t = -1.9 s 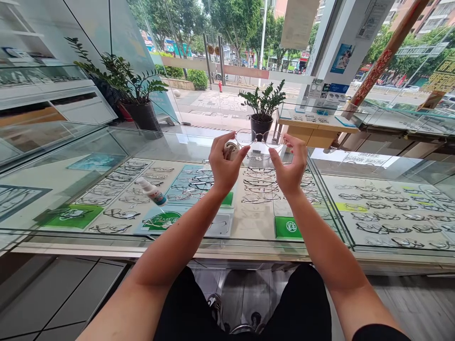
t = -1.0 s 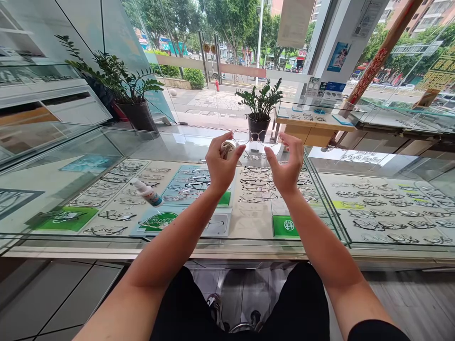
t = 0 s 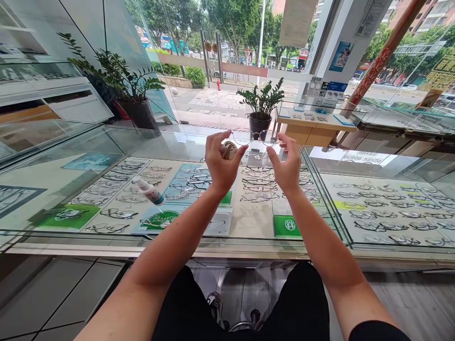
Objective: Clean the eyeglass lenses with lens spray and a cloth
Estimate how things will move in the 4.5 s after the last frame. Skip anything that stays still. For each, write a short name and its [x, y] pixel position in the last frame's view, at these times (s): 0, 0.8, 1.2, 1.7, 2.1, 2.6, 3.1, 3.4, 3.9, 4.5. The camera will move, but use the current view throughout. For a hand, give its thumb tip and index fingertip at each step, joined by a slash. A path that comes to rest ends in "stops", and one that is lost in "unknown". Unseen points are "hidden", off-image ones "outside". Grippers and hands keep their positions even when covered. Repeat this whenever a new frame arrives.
left hand: [247, 145]/[234, 134] [246, 145]/[234, 130] [247, 147]/[230, 129] [247, 148]/[230, 129] [247, 148]/[228, 129] [245, 147]/[226, 127] [245, 148]/[226, 129] [247, 147]/[230, 129] [248, 147]/[231, 130] [254, 151]/[240, 134]
right hand: [268, 147]/[276, 134] [270, 148]/[280, 131] [270, 150]/[281, 130] [270, 151]/[281, 131] [269, 151]/[280, 130] [268, 152]/[280, 131] [282, 143]/[278, 134] [282, 141]/[274, 133] [282, 140]/[271, 134] [275, 146]/[274, 138]

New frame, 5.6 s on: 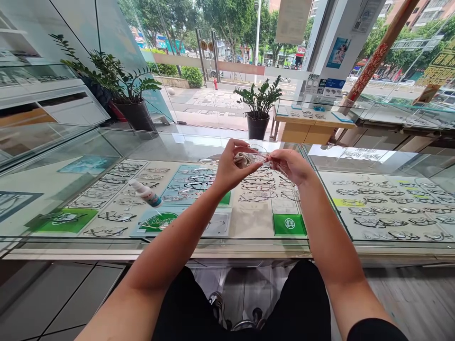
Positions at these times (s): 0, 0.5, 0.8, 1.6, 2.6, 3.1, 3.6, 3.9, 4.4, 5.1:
thin metal-frame eyeglasses: [256, 153] [257, 153] [254, 142] [253, 142] [254, 142] [255, 139] [247, 147] [246, 151] [260, 147] [261, 153]
beige cleaning cloth: [241, 159] [241, 160] [227, 154] [228, 153] [227, 153] [227, 151] [235, 185] [233, 184] [204, 138] [226, 143]
left hand: [263, 164]/[248, 148] [263, 161]/[250, 142] [252, 149]/[234, 136] [250, 148]/[233, 135] [249, 148]/[232, 135] [248, 144]/[238, 143] [250, 144]/[248, 152] [248, 145]/[238, 155] [250, 150]/[248, 152] [252, 159]/[253, 158]
right hand: [269, 155]/[269, 158] [270, 152]/[270, 155] [263, 151]/[268, 131] [261, 151]/[269, 132] [260, 151]/[267, 134] [263, 150]/[271, 133] [251, 158]/[249, 146] [246, 166]/[248, 147] [300, 134]/[301, 156] [285, 137]/[290, 159]

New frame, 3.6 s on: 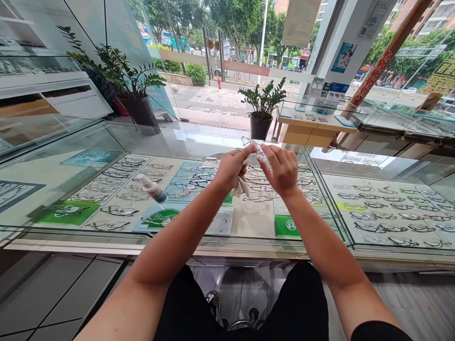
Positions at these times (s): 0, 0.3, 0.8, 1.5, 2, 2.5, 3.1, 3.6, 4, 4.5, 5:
thin metal-frame eyeglasses: [254, 147] [252, 151] [266, 148] [265, 153] [263, 155] [264, 150] [268, 144] [264, 156] stops
beige cleaning cloth: [240, 184] [239, 183] [212, 137] [231, 142] [230, 142] [230, 141] [238, 151] [248, 163] stops
left hand: [258, 144]/[255, 152] [255, 145]/[244, 154] [255, 150]/[253, 151] [256, 159]/[257, 158] [255, 161]/[255, 159] [257, 156]/[255, 154] [269, 144]/[264, 145] [268, 158]/[260, 160] [268, 160]/[261, 162] [264, 157]/[257, 159] [265, 157]/[258, 159]
right hand: [258, 158]/[256, 146] [252, 165]/[254, 147] [306, 136]/[306, 158] [291, 138]/[295, 161] [298, 135]/[295, 160] [282, 141]/[289, 162] [291, 137]/[291, 161] [275, 159]/[280, 157] [271, 163]/[276, 157] stops

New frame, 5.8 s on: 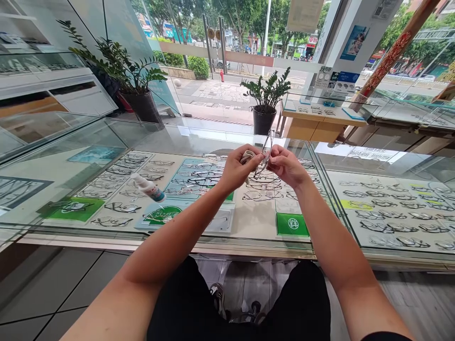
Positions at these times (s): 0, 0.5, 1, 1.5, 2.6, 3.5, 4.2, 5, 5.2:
thin metal-frame eyeglasses: [264, 153] [264, 152] [267, 148] [266, 145] [265, 146] [243, 138] [260, 150] [269, 153] [270, 153]
beige cleaning cloth: [247, 158] [247, 158] [249, 159] [244, 155] [247, 156] [233, 156] [238, 179] stops
left hand: [268, 158]/[261, 160] [266, 156]/[259, 159] [264, 157]/[261, 160] [259, 153]/[255, 156] [264, 156]/[257, 159] [247, 139]/[242, 145] [263, 152]/[257, 154] [240, 150]/[234, 134] [212, 155]/[194, 132]
right hand: [269, 161]/[278, 157] [266, 158]/[278, 155] [263, 157]/[277, 155] [268, 155]/[282, 153] [261, 155]/[273, 154] [268, 160]/[269, 153] [252, 158]/[252, 155] [266, 152]/[262, 151] [269, 149]/[265, 152]

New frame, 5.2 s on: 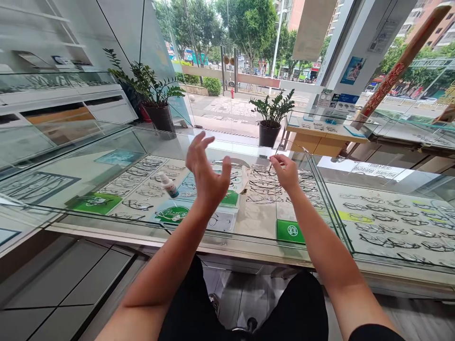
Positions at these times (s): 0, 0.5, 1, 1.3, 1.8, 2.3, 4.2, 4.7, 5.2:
thin metal-frame eyeglasses: [273, 161] [273, 161] [273, 157] [274, 156] [265, 160] [261, 160] [269, 166] stops
small lens spray bottle: [168, 185] [169, 184] [190, 166] [242, 157] [245, 158] [251, 161] hidden hidden [187, 153]
left hand: [224, 160]/[212, 140] [186, 185]/[158, 176] [201, 165]/[194, 163] [241, 136]/[240, 157] [242, 136]/[246, 163] [258, 147]/[248, 168] unknown
right hand: [272, 158]/[269, 160] [272, 159]/[269, 162] [269, 159]/[266, 162] [269, 159]/[266, 162] [263, 163]/[258, 169] [261, 168]/[256, 174] [279, 152]/[270, 159] stops

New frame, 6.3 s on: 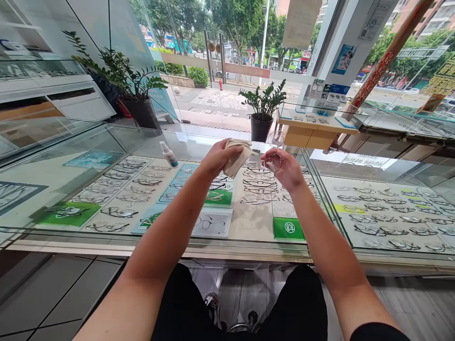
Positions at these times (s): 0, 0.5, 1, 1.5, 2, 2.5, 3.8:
beige cleaning cloth: [237, 157] [252, 167] stops
left hand: [245, 148]/[241, 145] [260, 160]/[255, 163] [261, 156]/[258, 161] [256, 147]/[250, 156] [261, 150]/[257, 163] stops
right hand: [277, 147]/[268, 155] [277, 149]/[267, 155] [275, 151]/[266, 158] [275, 151]/[265, 158] [269, 152]/[262, 162] stops

